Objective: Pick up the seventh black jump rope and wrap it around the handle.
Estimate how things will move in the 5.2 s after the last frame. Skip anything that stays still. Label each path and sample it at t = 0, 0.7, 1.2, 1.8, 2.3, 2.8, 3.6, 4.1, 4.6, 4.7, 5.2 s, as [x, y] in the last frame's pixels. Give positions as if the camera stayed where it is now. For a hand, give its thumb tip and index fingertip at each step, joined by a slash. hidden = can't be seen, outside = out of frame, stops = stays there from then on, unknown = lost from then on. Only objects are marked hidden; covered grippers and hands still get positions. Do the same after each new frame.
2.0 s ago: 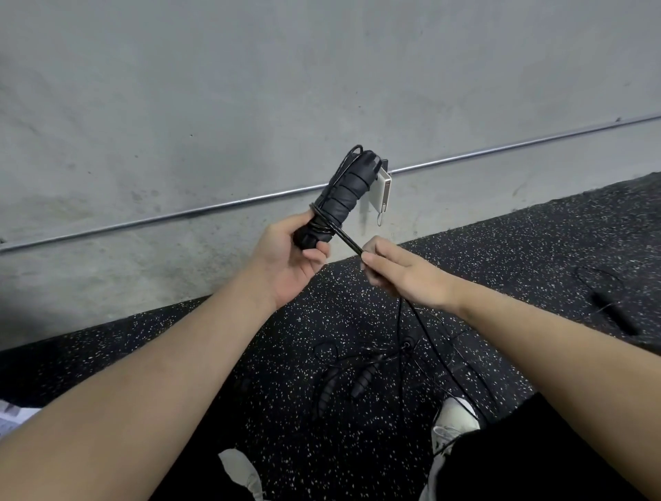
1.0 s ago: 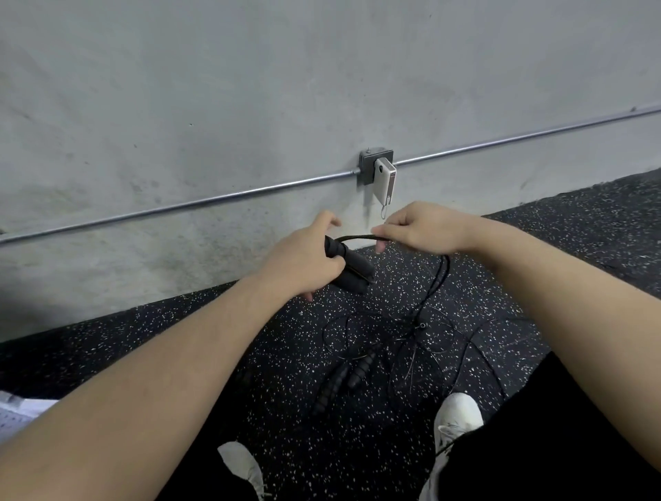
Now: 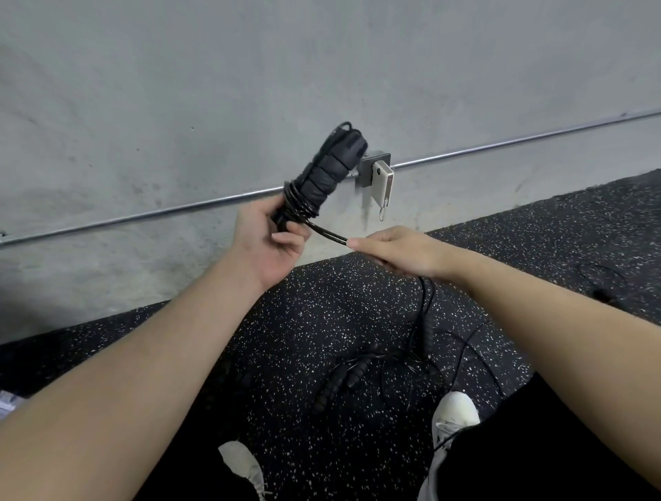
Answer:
black jump rope with foam handles: [320, 181] [357, 306] [340, 210] [311, 164] [361, 228] [360, 268] [310, 172] [330, 188] [362, 291] [361, 288] [341, 226]
black jump rope with foam handles: [427, 336] [427, 336] [427, 336] [427, 336] [432, 357] [418, 352] [382, 315] [453, 296] [455, 302] [468, 305] [381, 322]
left hand: [297, 201]/[308, 197] [345, 279]/[357, 273] [331, 215]/[334, 195] [287, 185]/[281, 172] [325, 226]/[337, 225] [346, 243]/[356, 238] [287, 191]/[278, 172] [303, 204]/[330, 199] [351, 244]/[359, 244] [348, 238]/[361, 239] [314, 204]/[333, 193]
right hand: [347, 241]/[379, 261] [362, 255]/[381, 257] [354, 204]/[359, 234] [352, 239]/[365, 268] [388, 229]/[419, 238] [378, 226]/[393, 235] [362, 235]/[372, 265] [374, 224]/[381, 246] [383, 235]/[399, 246] [383, 231]/[399, 243] [368, 222]/[361, 247]

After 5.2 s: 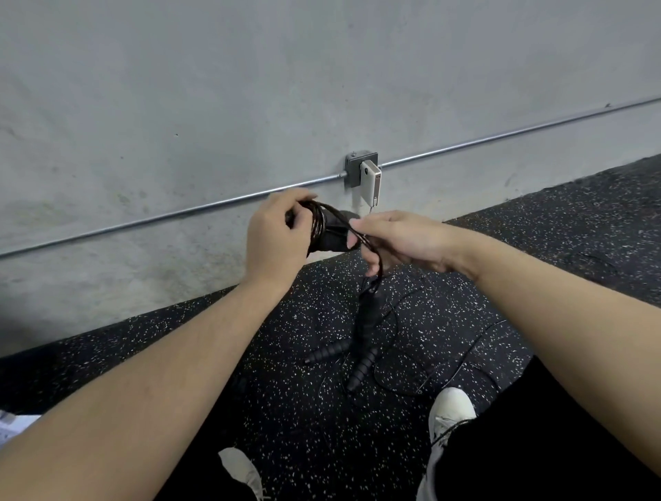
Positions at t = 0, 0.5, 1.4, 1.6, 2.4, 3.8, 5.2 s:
black jump rope with foam handles: [325, 227] [326, 204] [293, 193] [297, 192] [276, 212] [330, 244] [295, 244]
black jump rope with foam handles: [366, 322] [367, 311] [325, 262] [328, 255] [331, 247] [376, 262] [337, 240]
left hand: [297, 207]/[316, 194] [292, 210]/[303, 203] [283, 183]/[296, 194] [286, 183]/[299, 192] [265, 203]/[261, 178] [356, 221]/[322, 195] [307, 209]/[296, 211]
right hand: [352, 222]/[346, 248] [333, 208]/[331, 221] [360, 237]/[364, 243] [335, 252]/[348, 254] [378, 182]/[377, 211] [340, 204]/[334, 187] [380, 209]/[374, 192]

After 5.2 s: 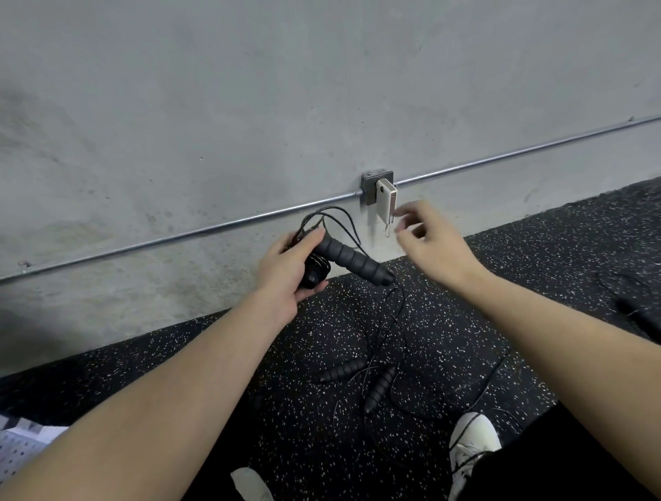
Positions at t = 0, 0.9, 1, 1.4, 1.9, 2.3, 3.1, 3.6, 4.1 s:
black jump rope with foam handles: [313, 263] [291, 239] [300, 240] [334, 243] [328, 230] [367, 292] [345, 279] [343, 267] [324, 227]
black jump rope with foam handles: [354, 260] [429, 314] [349, 380] stops
left hand: [325, 230]/[314, 231] [307, 225]/[298, 221] [318, 229]/[308, 226] [354, 243]/[342, 239] [315, 217]/[320, 224] [363, 294]/[362, 276] [353, 272]/[351, 259] [350, 237]/[353, 253] [329, 219]/[316, 207]
right hand: [397, 230]/[391, 212] [414, 304]/[407, 276] [388, 279]/[393, 231] [351, 287]/[355, 285] [378, 251]/[387, 274] [398, 278]/[411, 277] [359, 256]/[342, 249] [354, 256]/[359, 254] [369, 227]/[365, 248]

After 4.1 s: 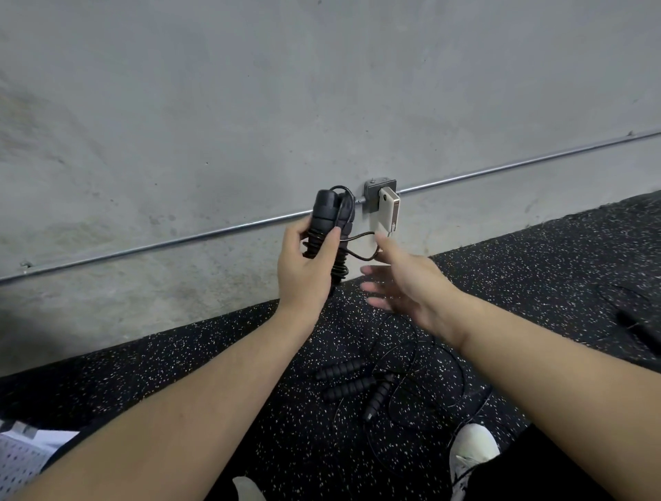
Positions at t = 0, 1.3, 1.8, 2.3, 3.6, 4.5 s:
black jump rope with foam handles: [329, 236] [344, 257] [344, 270] [345, 269] [358, 272] [326, 299]
left hand: [335, 227]/[322, 216] [345, 244]/[339, 221] [351, 250]/[356, 234] [359, 249]/[354, 223] [366, 272]/[369, 241] [350, 281]/[346, 275]
right hand: [374, 236]/[369, 257] [360, 244]/[363, 230] [362, 249]/[358, 235] [364, 241]/[368, 236] [383, 252]/[380, 249] [362, 242]/[359, 237]

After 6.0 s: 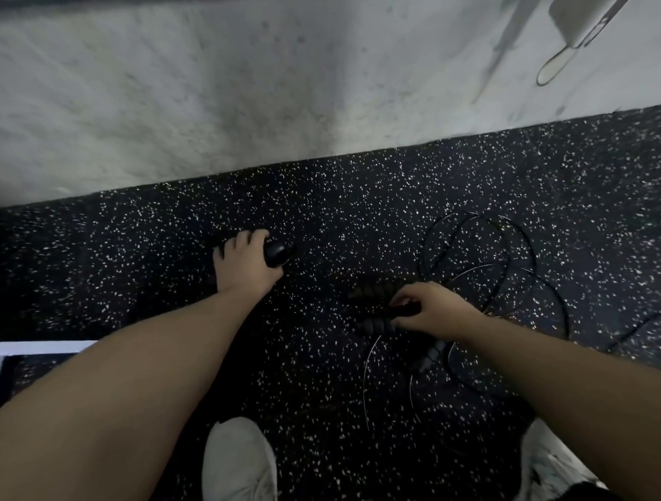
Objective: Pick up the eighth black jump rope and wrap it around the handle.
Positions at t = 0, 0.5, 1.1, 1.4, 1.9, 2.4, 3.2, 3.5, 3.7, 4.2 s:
black jump rope with foam handles: [263, 254] [253, 273] hidden hidden hidden hidden hidden hidden hidden hidden
black jump rope with foam handles: [398, 308] [404, 312] [333, 163] [436, 239] outside outside [654, 225] hidden outside outside
left hand: [281, 267]/[266, 237] [412, 333]/[403, 296] [375, 176]/[356, 187] [570, 316]/[502, 255] outside unknown
right hand: [393, 321]/[390, 304] [419, 322]/[407, 297] [525, 281]/[528, 297] outside/[631, 268] unknown

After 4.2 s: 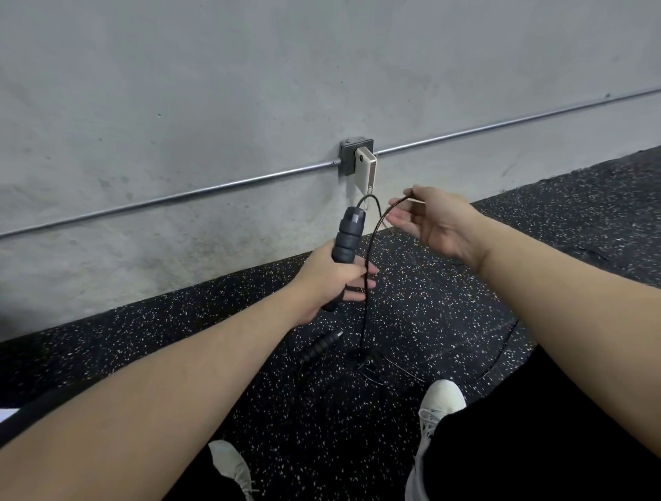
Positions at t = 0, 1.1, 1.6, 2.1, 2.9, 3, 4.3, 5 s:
black jump rope with foam handles: [345, 256] [343, 254] [320, 201] [327, 226] [308, 199] [306, 202] [341, 241] [321, 205]
left hand: [366, 271]/[363, 252] [366, 267]/[358, 253] [356, 200]/[342, 191] [361, 224]/[351, 217] [344, 194]/[331, 190] [338, 192]/[328, 189] [376, 237]/[368, 232] [358, 210]/[347, 200]
right hand: [413, 188]/[401, 194] [419, 170]/[408, 172] [363, 292]/[345, 282] [373, 208]/[357, 211] [356, 307]/[332, 291] [351, 296]/[339, 298] [378, 207]/[368, 209] [359, 276]/[346, 280]

